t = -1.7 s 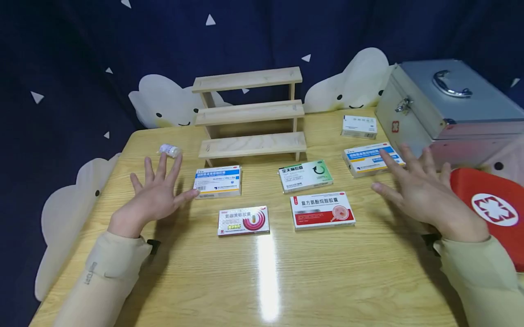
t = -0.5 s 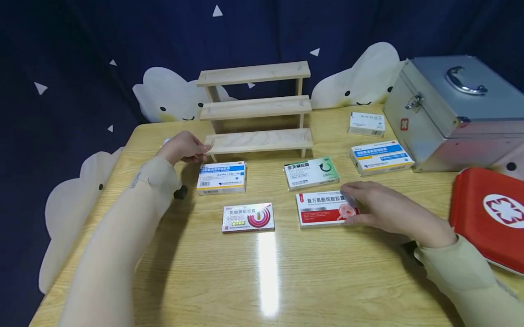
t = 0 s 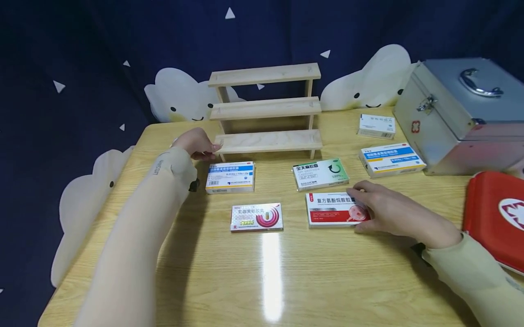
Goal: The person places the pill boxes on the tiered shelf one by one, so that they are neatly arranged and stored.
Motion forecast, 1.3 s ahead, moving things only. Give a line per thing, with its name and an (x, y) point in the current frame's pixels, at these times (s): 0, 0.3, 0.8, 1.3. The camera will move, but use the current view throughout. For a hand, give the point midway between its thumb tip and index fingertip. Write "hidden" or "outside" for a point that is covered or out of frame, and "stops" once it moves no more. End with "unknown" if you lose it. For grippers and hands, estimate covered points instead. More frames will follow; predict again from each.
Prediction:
red and white pill box: (338, 209) (340, 209) (313, 124) (249, 68)
right hand: (352, 211) (353, 210) (328, 129) (263, 70)

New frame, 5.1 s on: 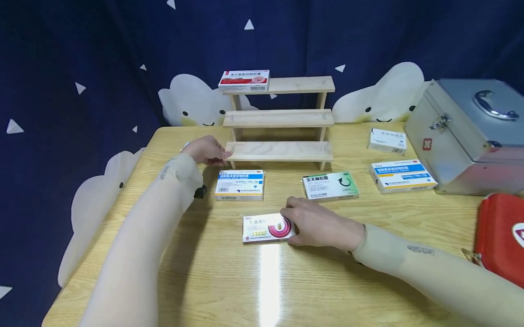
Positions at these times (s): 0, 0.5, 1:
white pill box with pink rings: (269, 228) (291, 172) (309, 101)
right hand: (288, 230) (312, 173) (333, 103)

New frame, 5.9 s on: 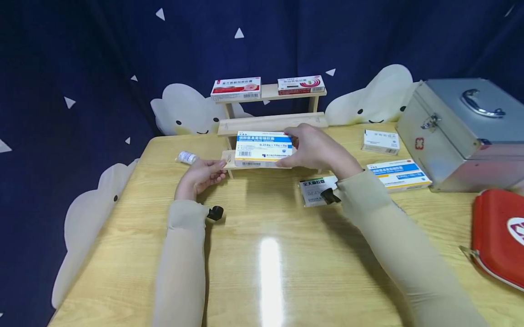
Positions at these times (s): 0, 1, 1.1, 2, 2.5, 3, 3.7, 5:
blue, white and yellow pill box: (264, 149) (239, 125) stops
green and white pill box: (324, 191) (324, 191) (324, 191) (324, 191) (324, 191) (324, 191) (328, 192) (315, 129)
right hand: (282, 148) (254, 120) (254, 119) (253, 118) (282, 121) (339, 175) (340, 190) (334, 129)

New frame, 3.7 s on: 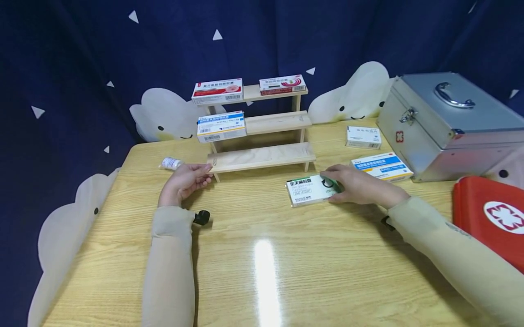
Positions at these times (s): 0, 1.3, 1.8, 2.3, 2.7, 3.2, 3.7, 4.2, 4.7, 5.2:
green and white pill box: (314, 189) (299, 127) (285, 119) stops
blue, white and yellow pill box: (382, 167) (382, 167) (382, 167) (382, 167) (382, 167) (382, 167) (382, 167) (385, 170) (378, 170) (372, 175)
right hand: (327, 186) (317, 127) (300, 119) (299, 117) (299, 116) (318, 114) (381, 158) (388, 168) (384, 168) (379, 174)

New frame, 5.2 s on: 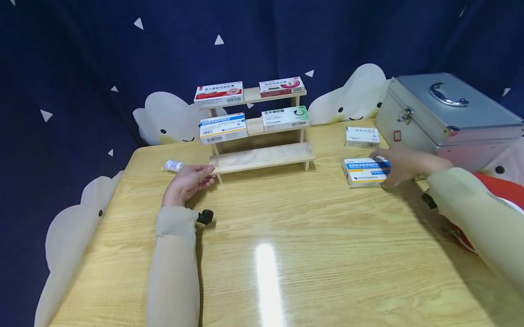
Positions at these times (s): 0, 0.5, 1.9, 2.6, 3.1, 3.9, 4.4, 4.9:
blue, white and yellow pill box: (370, 172) (330, 162) (234, 159) stops
small white pill box: (362, 137) (362, 137) (362, 137) (362, 137) (362, 137) (361, 137) (356, 141) (353, 149)
right hand: (378, 172) (336, 164) (244, 159) (297, 135) (359, 123) (364, 135) (363, 140) (358, 148)

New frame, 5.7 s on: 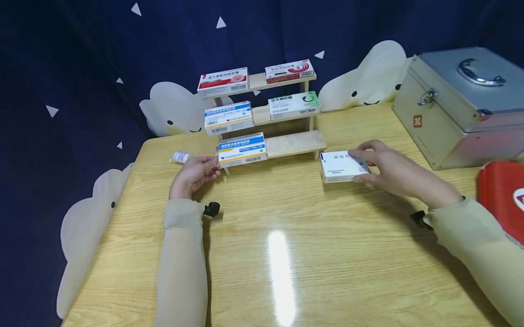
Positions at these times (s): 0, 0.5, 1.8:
small white pill box: (345, 165) (325, 163) (300, 138)
right hand: (354, 165) (336, 162) (309, 139)

